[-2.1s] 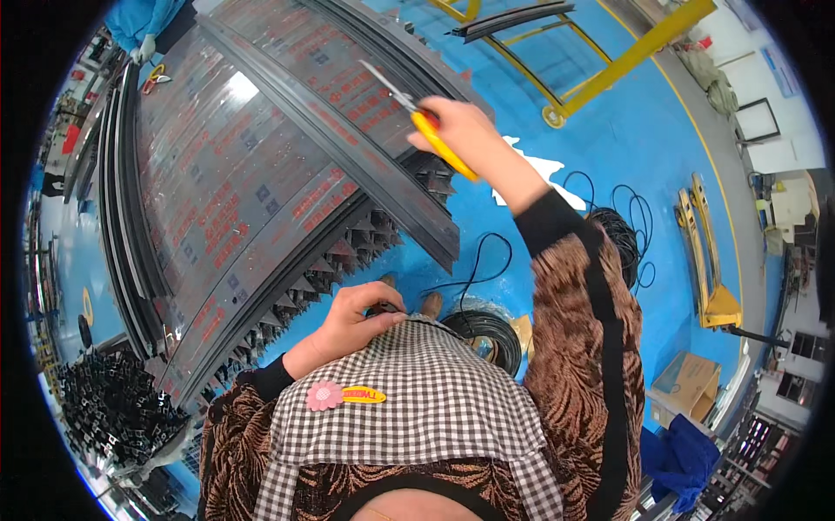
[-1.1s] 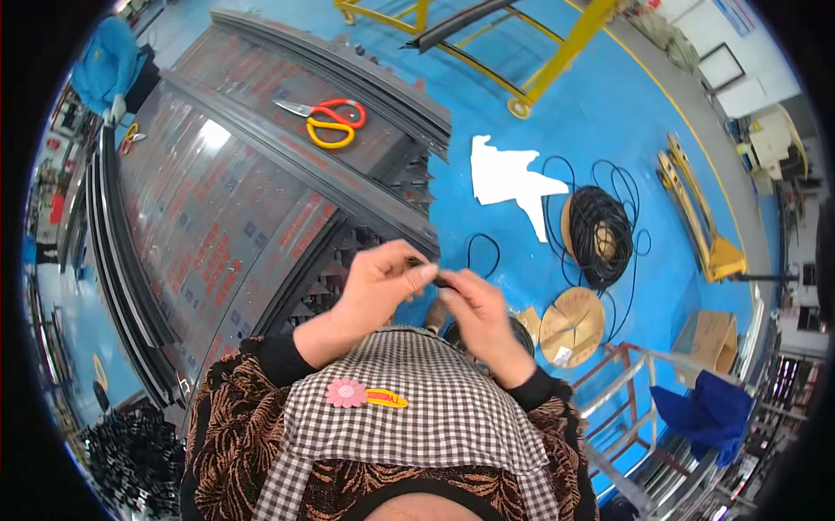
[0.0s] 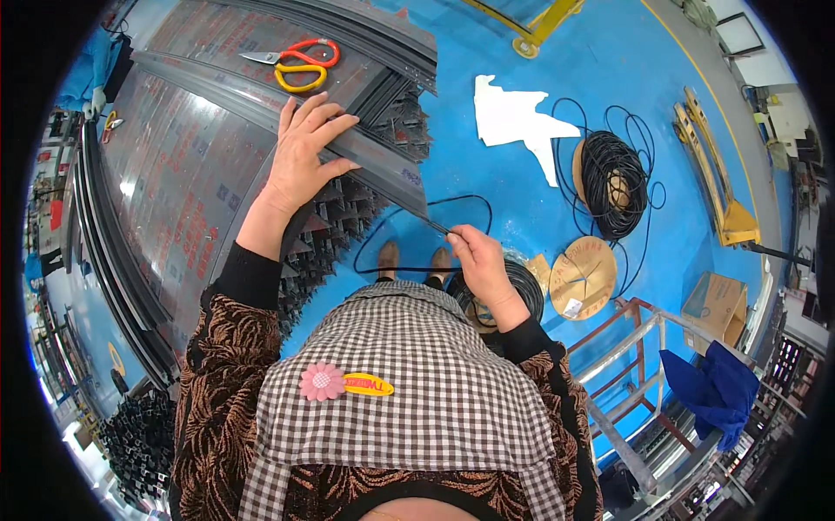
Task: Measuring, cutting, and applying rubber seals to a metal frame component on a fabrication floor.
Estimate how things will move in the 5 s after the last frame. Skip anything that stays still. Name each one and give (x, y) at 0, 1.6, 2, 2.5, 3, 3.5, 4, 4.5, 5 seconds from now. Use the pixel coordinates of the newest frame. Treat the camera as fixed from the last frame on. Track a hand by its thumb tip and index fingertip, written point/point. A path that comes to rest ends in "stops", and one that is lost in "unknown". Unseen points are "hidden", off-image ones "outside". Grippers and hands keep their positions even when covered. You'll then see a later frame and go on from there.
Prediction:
black rubber seal strip: (441, 229) (431, 222) (441, 230) (451, 231) (436, 220) (457, 239) (434, 219) (457, 236) (447, 227)
left hand: (348, 167)/(356, 119) (352, 166)/(358, 119) (351, 171)/(355, 126) (359, 166)/(365, 119) (362, 165)/(366, 120) (355, 167)/(357, 121) (367, 164)/(369, 119) (367, 170)/(369, 127) (358, 168)/(366, 119)
right hand: (451, 242)/(451, 239) (442, 232)/(444, 234) (457, 246)/(457, 244) (461, 244)/(460, 237) (454, 231)/(450, 232) (473, 244)/(470, 245) (456, 230)/(452, 232) (479, 241)/(475, 245) (460, 236)/(457, 235)

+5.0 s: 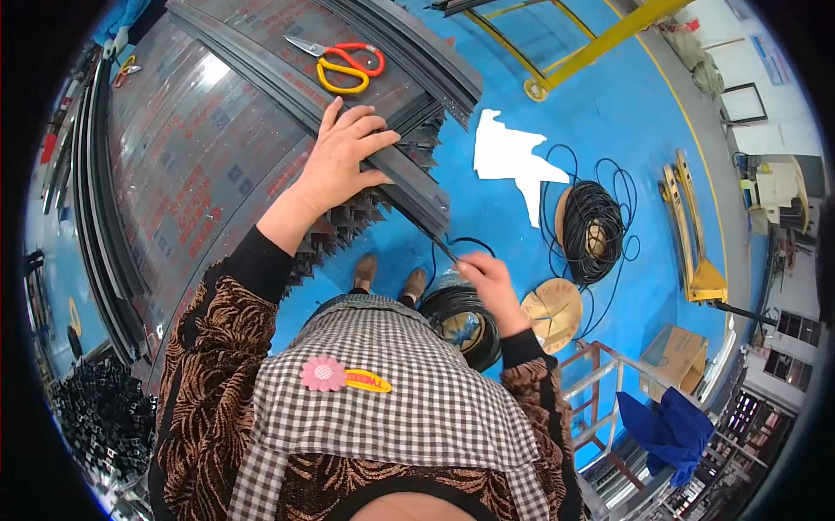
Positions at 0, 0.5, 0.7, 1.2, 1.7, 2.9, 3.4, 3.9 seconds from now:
long gray metal frame profile: (307, 107) (307, 107) (307, 107) (307, 107) (307, 107) (307, 107) (286, 66) (279, 91)
black rubber seal strip: (450, 254) (446, 251) (449, 258) (449, 254) (452, 258) (447, 258) (428, 262) (428, 262)
left hand: (374, 182)/(395, 138) (386, 184)/(396, 145) (390, 182)/(397, 144) (392, 179)/(398, 144) (397, 180)/(402, 145) (407, 178)/(408, 145) (420, 182)/(419, 153) (389, 175)/(394, 156)
right hand: (455, 264)/(451, 261) (461, 261)/(457, 262) (470, 263)/(464, 269) (467, 259)/(463, 263) (473, 262)/(471, 263) (477, 260)/(471, 249) (531, 176)/(522, 168) (362, 80)/(356, 61)

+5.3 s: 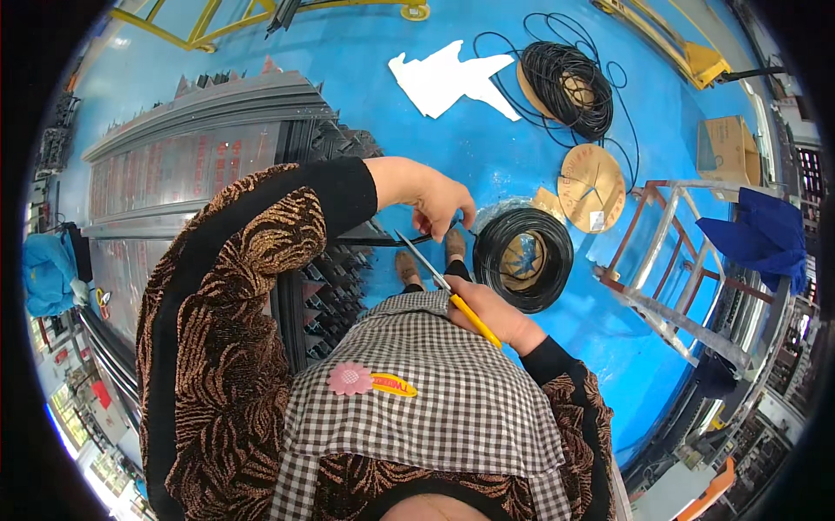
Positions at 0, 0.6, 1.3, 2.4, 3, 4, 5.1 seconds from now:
red and yellow scissors: (450, 292) (447, 295) (505, 206) (434, 140) (530, 2) hidden hidden
long gray metal frame profile: (183, 219) (183, 219) (183, 219) (182, 181) hidden outside outside
black rubber seal strip: (428, 237) (429, 240) (410, 207) hidden outside hidden hidden
left hand: (432, 240)/(460, 231) (432, 243)/(456, 235) (445, 190)/(447, 172) (181, 215)/(175, 214) unknown
right hand: (452, 315)/(443, 290) (449, 319)/(439, 283) (479, 222)/(492, 175) (442, 147)/(408, 125) (531, 26)/(521, 7) outside outside/(454, 0)

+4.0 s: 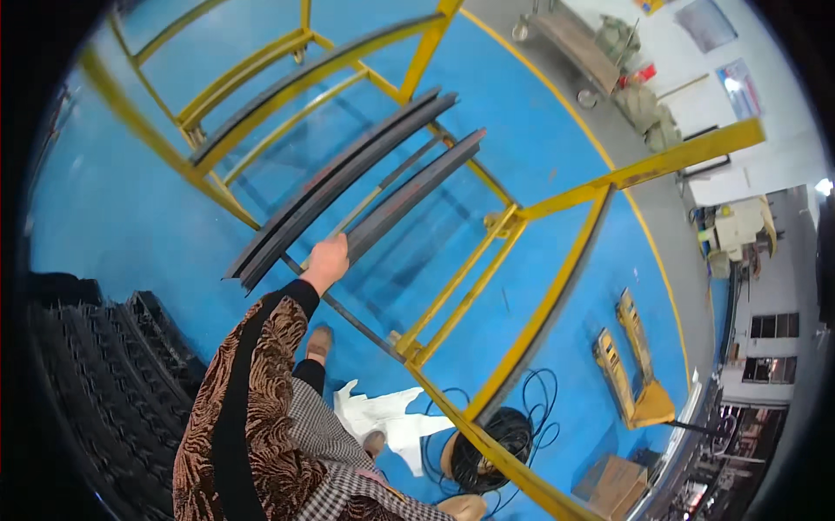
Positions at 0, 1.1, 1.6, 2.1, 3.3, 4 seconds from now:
red and yellow scissors: hidden hidden hidden (399, 422) outside outside
long gray metal frame profile: (389, 208) (348, 208) (354, 199) stops
black rubber seal strip: hidden hidden hidden (373, 396) outside hidden
left hand: (338, 254)/(337, 243) (304, 260)/(299, 254) (266, 255)/(262, 258) (350, 403)/(355, 403) outside unknown
right hand: (470, 475)/(474, 463) (424, 495)/(419, 486) (401, 493)/(399, 482) (389, 437)/(394, 410) outside outside

